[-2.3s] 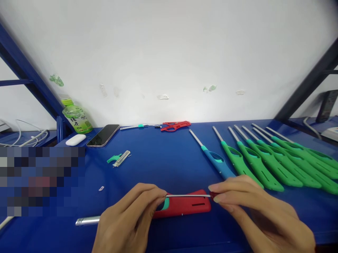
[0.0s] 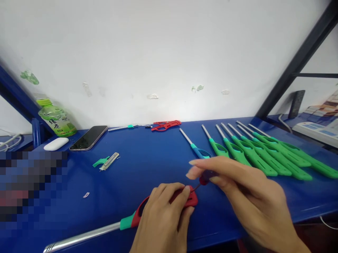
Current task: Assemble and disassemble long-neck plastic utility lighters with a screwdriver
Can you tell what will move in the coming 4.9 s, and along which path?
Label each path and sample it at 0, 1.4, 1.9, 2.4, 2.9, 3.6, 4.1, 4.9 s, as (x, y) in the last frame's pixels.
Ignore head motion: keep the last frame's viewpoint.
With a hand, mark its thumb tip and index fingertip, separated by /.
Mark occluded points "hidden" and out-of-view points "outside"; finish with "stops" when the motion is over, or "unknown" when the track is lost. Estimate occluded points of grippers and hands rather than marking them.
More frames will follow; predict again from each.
red-collared screwdriver: (205, 178) (206, 171) (200, 182) (206, 176) (206, 178) (205, 178) (201, 174) (205, 182)
right hand: (209, 174)/(190, 165) (201, 165)/(195, 159) (196, 176)/(186, 168) (204, 177)/(189, 159) (207, 174)/(193, 162) (205, 172)/(189, 160) (203, 171)/(188, 163) (212, 175)/(203, 175)

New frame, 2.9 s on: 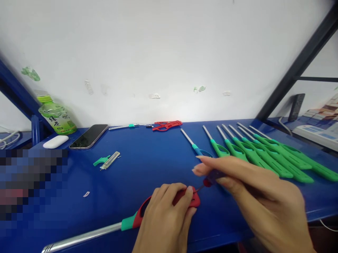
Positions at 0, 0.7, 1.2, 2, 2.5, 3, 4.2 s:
red-collared screwdriver: (210, 179) (208, 179) (204, 175) (209, 182) (241, 169) (269, 157) (188, 166)
assembled red utility lighter: (142, 216) (142, 216) (142, 216) (141, 216) (173, 190) (199, 169) (197, 166)
right hand: (211, 175)/(198, 162) (209, 172)/(194, 160) (207, 171)/(193, 163) (217, 175)/(209, 175) unknown

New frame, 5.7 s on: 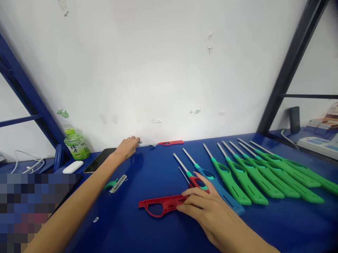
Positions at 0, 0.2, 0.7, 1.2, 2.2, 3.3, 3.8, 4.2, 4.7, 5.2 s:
red lighter casing half: (166, 205) (166, 205) (168, 234) (169, 235) (171, 236) (166, 237) (167, 233) (169, 232) (171, 230) (171, 230)
metal lighter neck with wires: (137, 143) (134, 139) (113, 247) (119, 248) (120, 247) (119, 247) (119, 246) (121, 245) (127, 241) (128, 240)
left hand: (142, 148)/(140, 142) (139, 146)/(137, 140) (121, 252)/(129, 225) (125, 247)/(138, 231) outside/(142, 231) outside/(142, 231) outside/(140, 230) (138, 245)/(149, 224) (139, 232)/(155, 231) (142, 233)/(155, 227)
right hand: (190, 209)/(174, 209) (188, 211)/(176, 214) (197, 246)/(181, 238) (202, 244)/(181, 238) (193, 235)/(180, 229) (174, 222)/(169, 233) (178, 237)/(174, 241) (180, 238)/(173, 242) stops

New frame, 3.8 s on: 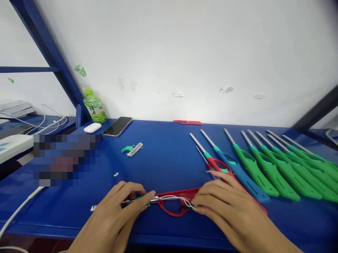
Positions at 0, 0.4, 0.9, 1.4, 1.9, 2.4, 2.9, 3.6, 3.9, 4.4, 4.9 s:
metal lighter neck with wires: (139, 200) (142, 200) (148, 197) (149, 197) (122, 198) stops
green plastic trigger: (127, 148) (127, 148) (127, 148) (127, 148) (127, 148) (127, 152) (172, 205) (178, 203) (179, 202) (181, 204) (183, 204)
left hand: (136, 205)/(157, 192) (155, 202)/(166, 188) (156, 192)/(170, 195) (161, 194)/(171, 192) (121, 147)/(123, 144) (121, 157)/(121, 157) (146, 203)/(160, 203) (155, 201)/(167, 204) (157, 200)/(169, 202) (165, 199)/(168, 205) (166, 200)/(171, 208)
right hand: (199, 206)/(191, 208) (203, 208)/(191, 208) (204, 207)/(192, 208) (203, 207)/(192, 207) (204, 206)/(191, 206) (203, 205)/(189, 204) (205, 205)/(189, 202) (202, 208)/(189, 207) (205, 210)/(189, 207) (203, 211)/(194, 210) (202, 203)/(197, 207)

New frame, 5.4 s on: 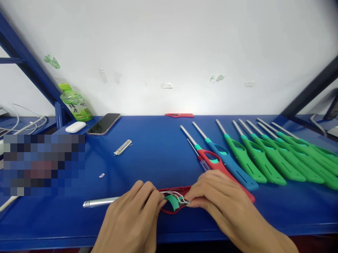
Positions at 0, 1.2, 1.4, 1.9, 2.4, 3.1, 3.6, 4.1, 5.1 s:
metal lighter neck with wires: (108, 202) (108, 202) (108, 202) (108, 202) (108, 202) (108, 202) (108, 202) (108, 202) (134, 195)
left hand: (154, 198)/(161, 206) (144, 197)/(164, 187) (145, 197)/(165, 187) (146, 198)/(165, 189) (164, 205)/(169, 192) (164, 205)/(169, 194) (155, 216)/(169, 199) (151, 219)/(171, 196) (132, 203)/(148, 196)
right hand: (191, 198)/(188, 203) (194, 200)/(182, 201) (192, 199)/(183, 199) (190, 200)/(183, 201) (191, 202)/(181, 201) (189, 204)/(184, 206) (189, 201)/(185, 205) (189, 201)/(184, 205) (183, 217)/(171, 202)

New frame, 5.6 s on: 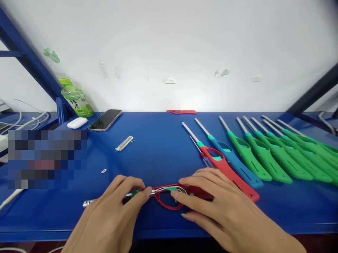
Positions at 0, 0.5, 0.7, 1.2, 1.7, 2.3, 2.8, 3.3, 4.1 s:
clear fuel tank: (125, 143) (125, 143) (125, 143) (124, 138) (194, 194) (217, 177) (219, 177) (224, 179) (202, 191)
small white plastic clip: (104, 171) (104, 171) (104, 171) (104, 171) (104, 171) (104, 171) hidden hidden (166, 182)
left hand: (128, 200)/(152, 191) (125, 182)/(133, 168) (108, 151)/(107, 147) (117, 145)/(116, 143) (168, 198)/(187, 184) (108, 169)/(107, 167) (106, 163)/(106, 172) (113, 160)/(117, 159) (157, 185)/(163, 182)
right hand: (184, 212)/(172, 199) (188, 208)/(177, 197) (193, 208)/(185, 209) (203, 197)/(191, 199) (202, 199)/(195, 191) (219, 181)/(209, 180) (225, 180)/(208, 177) (231, 182)/(210, 176) (212, 186)/(199, 183)

